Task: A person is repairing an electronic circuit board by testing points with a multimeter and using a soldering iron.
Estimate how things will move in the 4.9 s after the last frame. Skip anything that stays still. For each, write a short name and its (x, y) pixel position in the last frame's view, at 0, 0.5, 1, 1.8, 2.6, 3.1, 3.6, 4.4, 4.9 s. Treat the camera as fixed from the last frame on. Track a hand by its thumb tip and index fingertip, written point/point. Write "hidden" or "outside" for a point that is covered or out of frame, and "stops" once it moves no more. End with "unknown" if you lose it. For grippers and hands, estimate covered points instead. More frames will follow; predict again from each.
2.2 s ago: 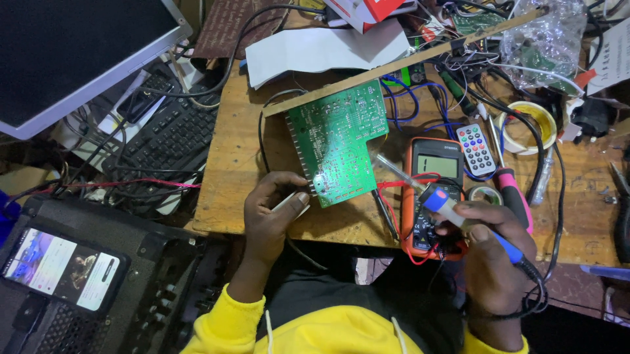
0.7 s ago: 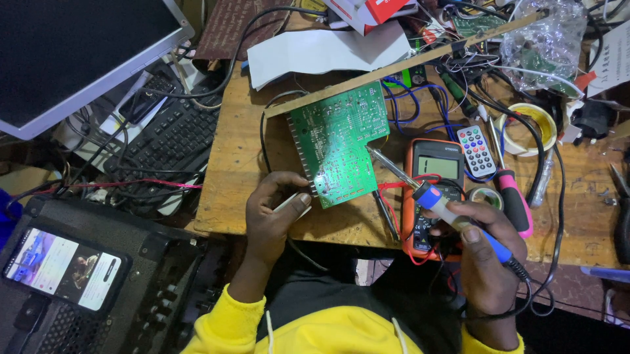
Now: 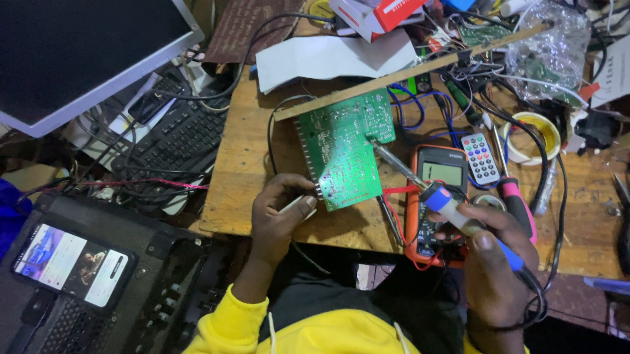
blue and grey soldering iron: (451, 208) (424, 179) (416, 178) (413, 179) (419, 175) (426, 175) (421, 177) stops
right hand: (478, 238)/(461, 208) (451, 202)/(443, 176) (443, 200)/(431, 175) (433, 205)/(427, 180) (446, 201)/(434, 176) (451, 200)/(443, 174) (442, 202)/(435, 179) (440, 206)/(434, 181) (438, 207)/(432, 183)

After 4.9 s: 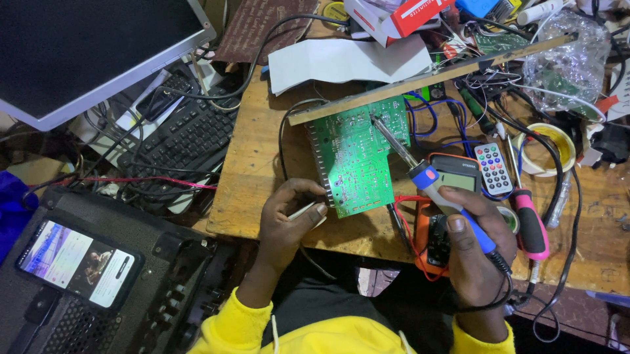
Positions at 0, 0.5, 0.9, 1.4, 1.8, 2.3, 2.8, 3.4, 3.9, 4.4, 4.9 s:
blue and grey soldering iron: (435, 190) (444, 184) (447, 187) (495, 204) (464, 223) (471, 232) (470, 230) (472, 228) (472, 228) (468, 231) (455, 236)
right hand: (455, 219)/(449, 193) (468, 211)/(459, 185) (472, 215)/(462, 185) (516, 230)/(514, 207) (494, 242)/(477, 218) (499, 249)/(482, 229) (504, 247)/(486, 230) (503, 245)/(482, 226) (507, 246)/(492, 228) (497, 249)/(483, 229) (470, 264)/(456, 249)

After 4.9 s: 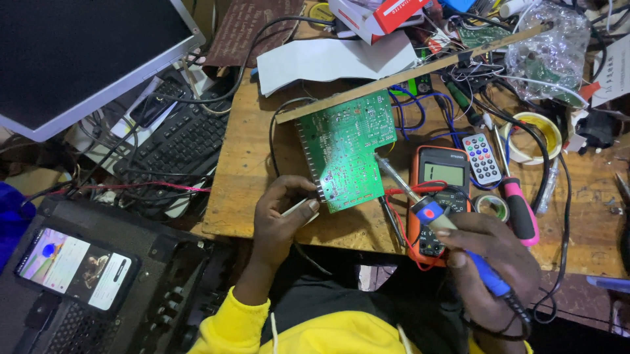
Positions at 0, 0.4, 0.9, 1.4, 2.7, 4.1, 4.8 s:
blue and grey soldering iron: (441, 224) (459, 212) (461, 218) (457, 220) (454, 221) (453, 189) (444, 183)
small solder wire spool: (299, 209) (299, 208) (300, 210) (300, 210) (301, 210) (281, 188) (283, 143)
left hand: (316, 201)/(312, 191) (317, 200)/(313, 191) (317, 201)/(314, 192) (317, 201)/(314, 192) (318, 201)/(313, 191) (299, 175)/(296, 169) (297, 124)/(309, 114)
right hand: (456, 251)/(443, 237) (478, 224)/(471, 214) (491, 234)/(474, 218) (485, 236)/(468, 217) (483, 231)/(463, 218) (486, 212)/(467, 181) (474, 203)/(456, 175)

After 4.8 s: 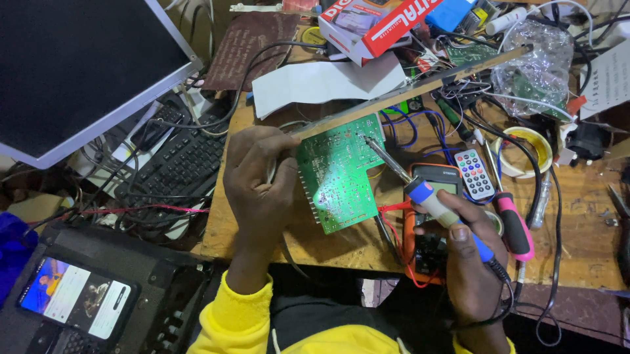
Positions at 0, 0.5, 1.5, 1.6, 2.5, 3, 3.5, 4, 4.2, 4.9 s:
blue and grey soldering iron: (432, 205) (423, 210) (407, 223) (406, 223) (406, 219) (406, 220) (419, 197) (411, 202) (407, 203) (404, 203)
small solder wire spool: (273, 172) (275, 216) (282, 224) stops
left hand: (286, 153)/(296, 145) (284, 199)/(287, 193) (293, 211)/(299, 200) (294, 212)/(299, 198) stops
right hand: (461, 226)/(444, 195) (439, 233)/(432, 208) (432, 245)/(416, 216) (429, 244)/(414, 215) (432, 239)/(416, 209) (431, 242)/(417, 210) (444, 220)/(431, 190) (437, 222)/(423, 193) (433, 226)/(419, 194) (428, 227)/(415, 197)

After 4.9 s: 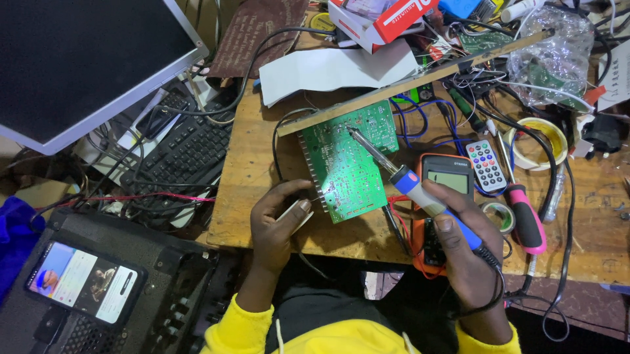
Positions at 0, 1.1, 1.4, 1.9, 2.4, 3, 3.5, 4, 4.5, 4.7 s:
blue and grey soldering iron: (416, 193) (416, 194) (419, 191) (420, 191) (420, 190) (428, 191) (423, 189) (431, 190) stops
right hand: (442, 217)/(428, 187) (441, 220)/(427, 188) (444, 218)/(431, 186) (446, 216)/(432, 185) (446, 215)/(432, 183) (454, 213)/(440, 185) (449, 213)/(437, 183) (462, 212)/(445, 182) (454, 211)/(439, 180) (457, 211)/(442, 181)

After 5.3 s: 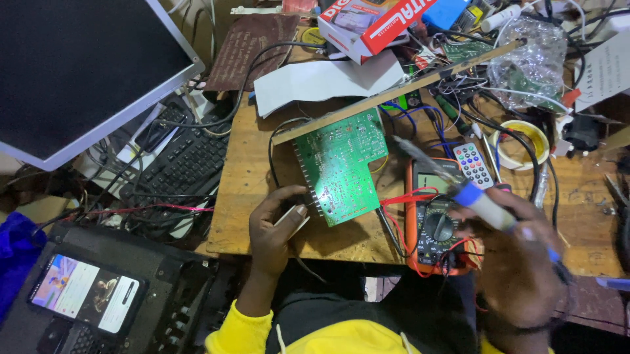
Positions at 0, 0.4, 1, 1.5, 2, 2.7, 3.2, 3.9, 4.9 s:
blue and grey soldering iron: (482, 205) (604, 229) (465, 221) (516, 199) (552, 56) (554, 124) (476, 219) (438, 210) (430, 204)
small solder wire spool: (290, 219) (293, 220) (255, 176) hidden hidden hidden (289, 176) (294, 206) (294, 210)
green circuit board with attached wooden panel: (340, 164) (340, 164) (340, 164) (339, 165) (355, 172) (353, 179) (343, 171) stops
left hand: (302, 208)/(304, 192) (302, 209)/(304, 192) (271, 166)/(261, 132) (300, 140)/(299, 127) (295, 153)/(307, 136) (313, 143)/(313, 133) (298, 147)/(292, 119) (291, 184)/(294, 183) (290, 187)/(299, 187)
right hand: (522, 230)/(494, 194) outside/(627, 232) (504, 237)/(478, 218) (558, 223)/(535, 201) (512, 117)/(535, 72) (532, 149)/(547, 130) (512, 225)/(490, 223) (460, 224)/(450, 201) (454, 221)/(443, 197)

